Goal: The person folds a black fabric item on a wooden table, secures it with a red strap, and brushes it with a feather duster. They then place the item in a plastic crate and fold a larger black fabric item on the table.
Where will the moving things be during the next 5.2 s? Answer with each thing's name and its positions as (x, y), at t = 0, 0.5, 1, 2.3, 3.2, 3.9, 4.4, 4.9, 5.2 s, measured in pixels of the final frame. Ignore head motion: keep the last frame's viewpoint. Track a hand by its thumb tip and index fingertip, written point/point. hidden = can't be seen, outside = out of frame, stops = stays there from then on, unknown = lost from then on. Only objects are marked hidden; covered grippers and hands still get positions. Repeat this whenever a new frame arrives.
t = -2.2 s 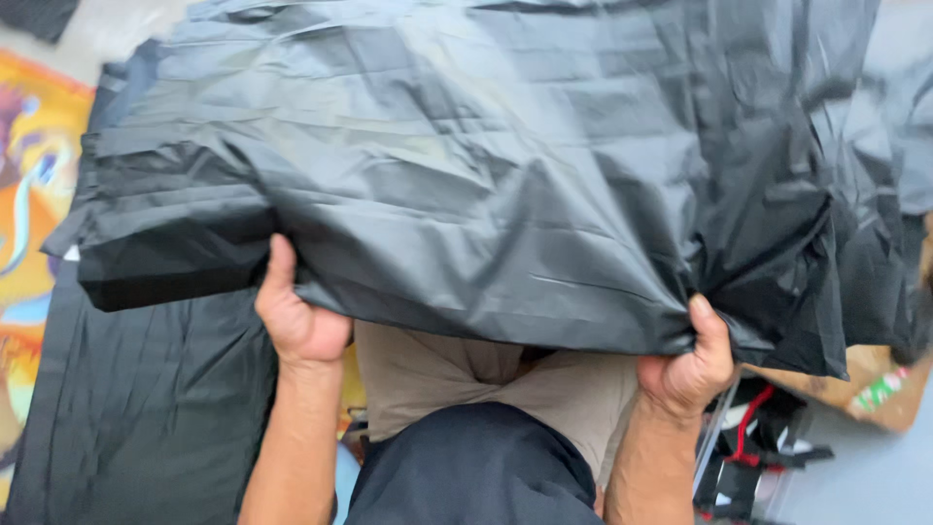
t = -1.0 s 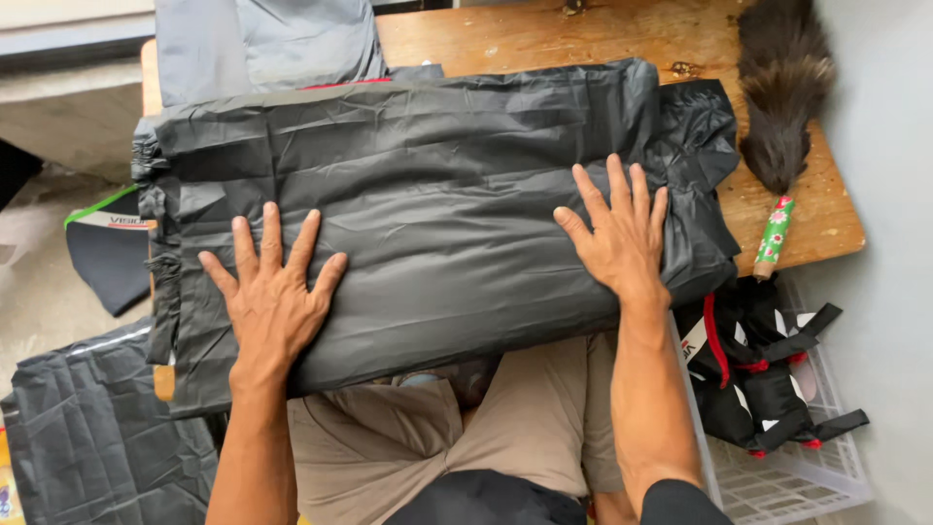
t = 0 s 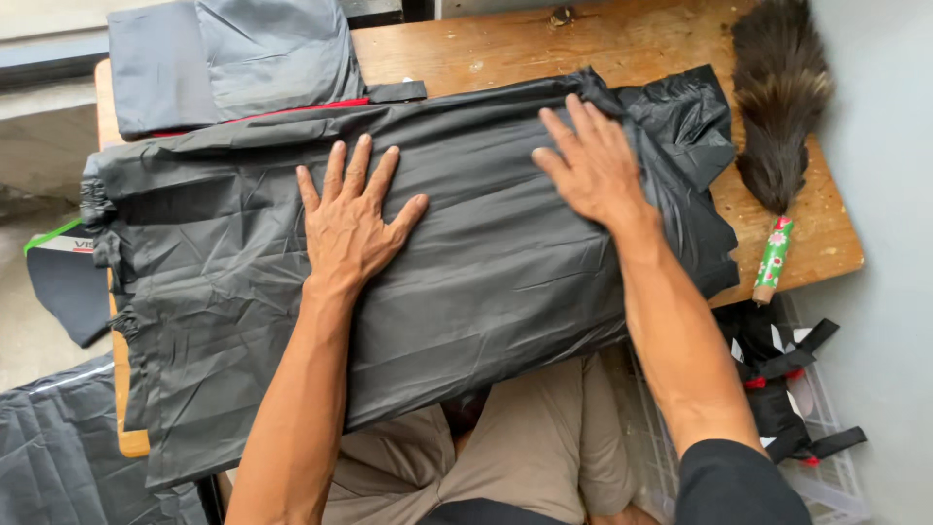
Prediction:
black folded rain garment: (415, 270) (432, 253) (436, 245) (415, 247) (417, 247) (429, 239) (429, 239) (429, 272) (419, 278)
left hand: (426, 206)/(398, 156) (448, 215)/(424, 159) (253, 180)/(225, 142) (361, 260)/(343, 213) (365, 261)/(348, 213) (336, 262)/(322, 220) (199, 264)/(176, 226) (286, 191)/(260, 155) (289, 188)/(257, 173)
right hand: (530, 163)/(538, 120) (494, 176)/(506, 117) (469, 197)/(481, 149) (556, 253)/(581, 201) (620, 291)/(650, 245) (501, 217)/(511, 167) (501, 231)/(509, 181) (448, 222)/(467, 154) (330, 323)/(321, 246)

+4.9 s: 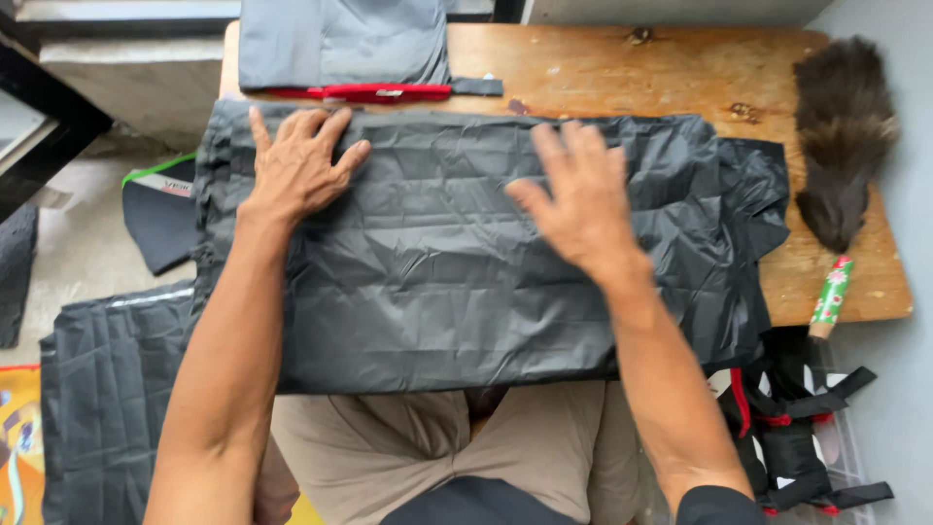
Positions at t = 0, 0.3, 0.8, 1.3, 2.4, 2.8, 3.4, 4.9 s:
black folded rain garment: (481, 248) (469, 254) (454, 255) (452, 241) (476, 233) (481, 242) (470, 242) (457, 231)
left hand: (368, 157)/(349, 125) (368, 156)/(342, 141) (353, 131)/(326, 136) (348, 122)/(318, 133) (196, 82)/(188, 84) (462, 199)/(439, 148) (331, 153)/(292, 114) (555, 284)/(527, 221)
right hand: (509, 201)/(536, 144) (388, 277)/(392, 208) (427, 242)/(435, 181) (650, 122)/(692, 93) (620, 160)/(643, 126) (463, 185)/(473, 136) (555, 146)/(575, 112) (558, 234)/(579, 187)

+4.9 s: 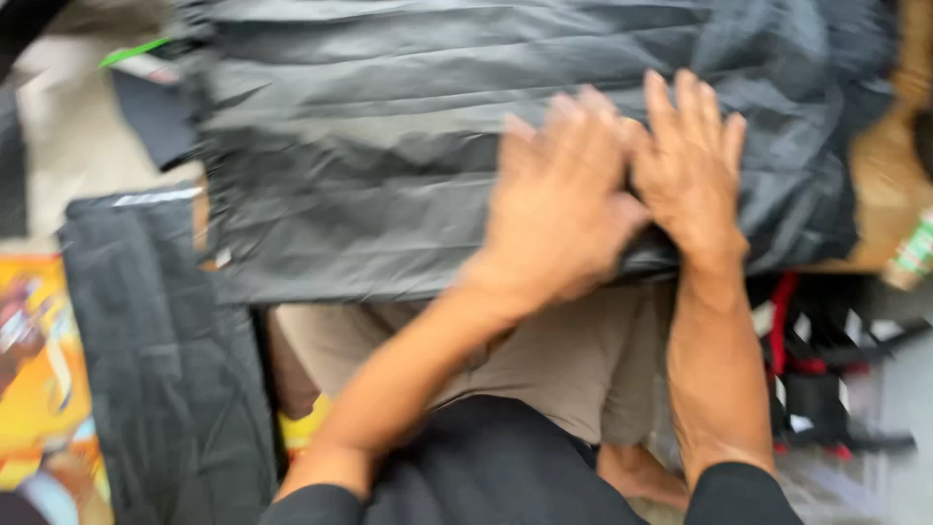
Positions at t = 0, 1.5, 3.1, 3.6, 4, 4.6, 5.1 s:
black folded rain garment: (510, 131) (521, 152) hidden (530, 199) (514, 197) (510, 210) (512, 240)
left hand: (621, 205)/(600, 124) (327, 243)/(219, 170) unknown
right hand: (632, 144)/(669, 85) (787, 194)/(912, 143) unknown

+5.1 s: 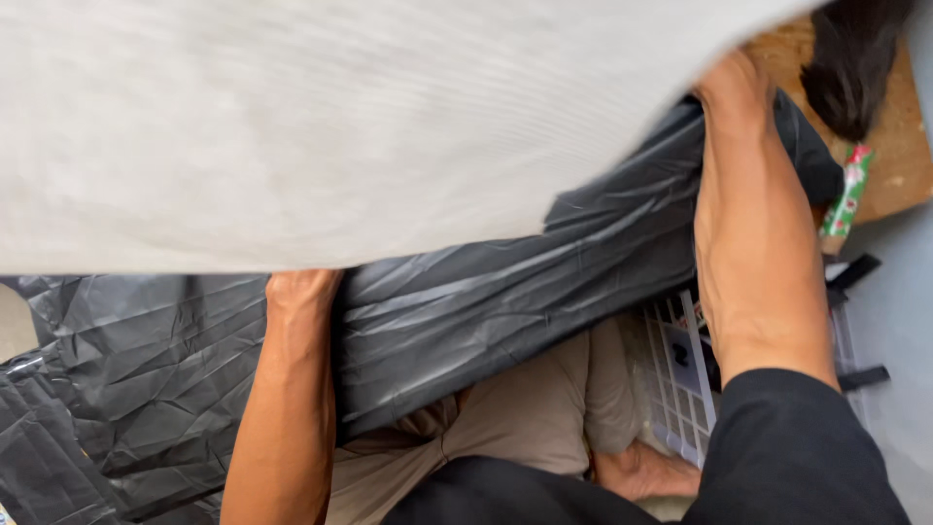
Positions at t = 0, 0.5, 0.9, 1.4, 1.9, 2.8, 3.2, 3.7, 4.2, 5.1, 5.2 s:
black folded rain garment: (415, 306) (449, 199) (431, 219) (395, 215) (370, 243) (404, 206) (406, 209) (359, 253) (387, 241) (410, 197) (412, 193)
left hand: (342, 227)/(342, 201) (349, 172)/(327, 165) (363, 156)/(305, 122) (498, 188)/(445, 124) (196, 331)/(136, 293) (249, 163)/(212, 111) outside (306, 332)/(236, 292) (295, 318)/(236, 275) (399, 391)/(341, 331) (634, 417)/(591, 313)
right hand: (659, 32)/(694, 10) (353, 331)/(358, 208) (652, 192)/(699, 122) (526, 176)/(539, 88) (483, 168)/(496, 102) (348, 159)/(341, 91) (351, 157)/(343, 85) (255, 350)/(236, 248) (591, 228)/(627, 165) unknown

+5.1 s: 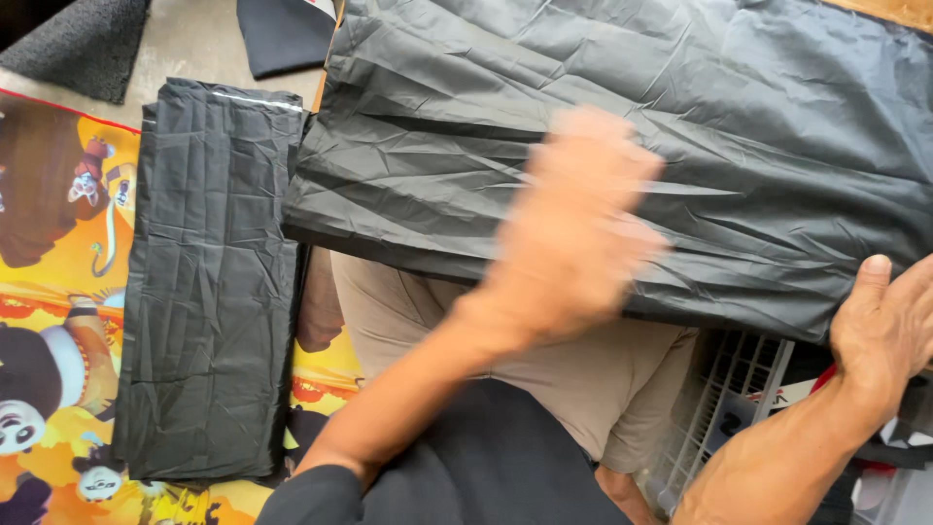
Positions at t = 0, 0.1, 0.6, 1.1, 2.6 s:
black folded rain garment: (623, 143) (623, 143) (632, 146) (603, 125) (665, 66)
left hand: (633, 238)/(631, 165) (804, 369)/(821, 271) (798, 253)/(794, 187) (487, 176)/(447, 113) outside

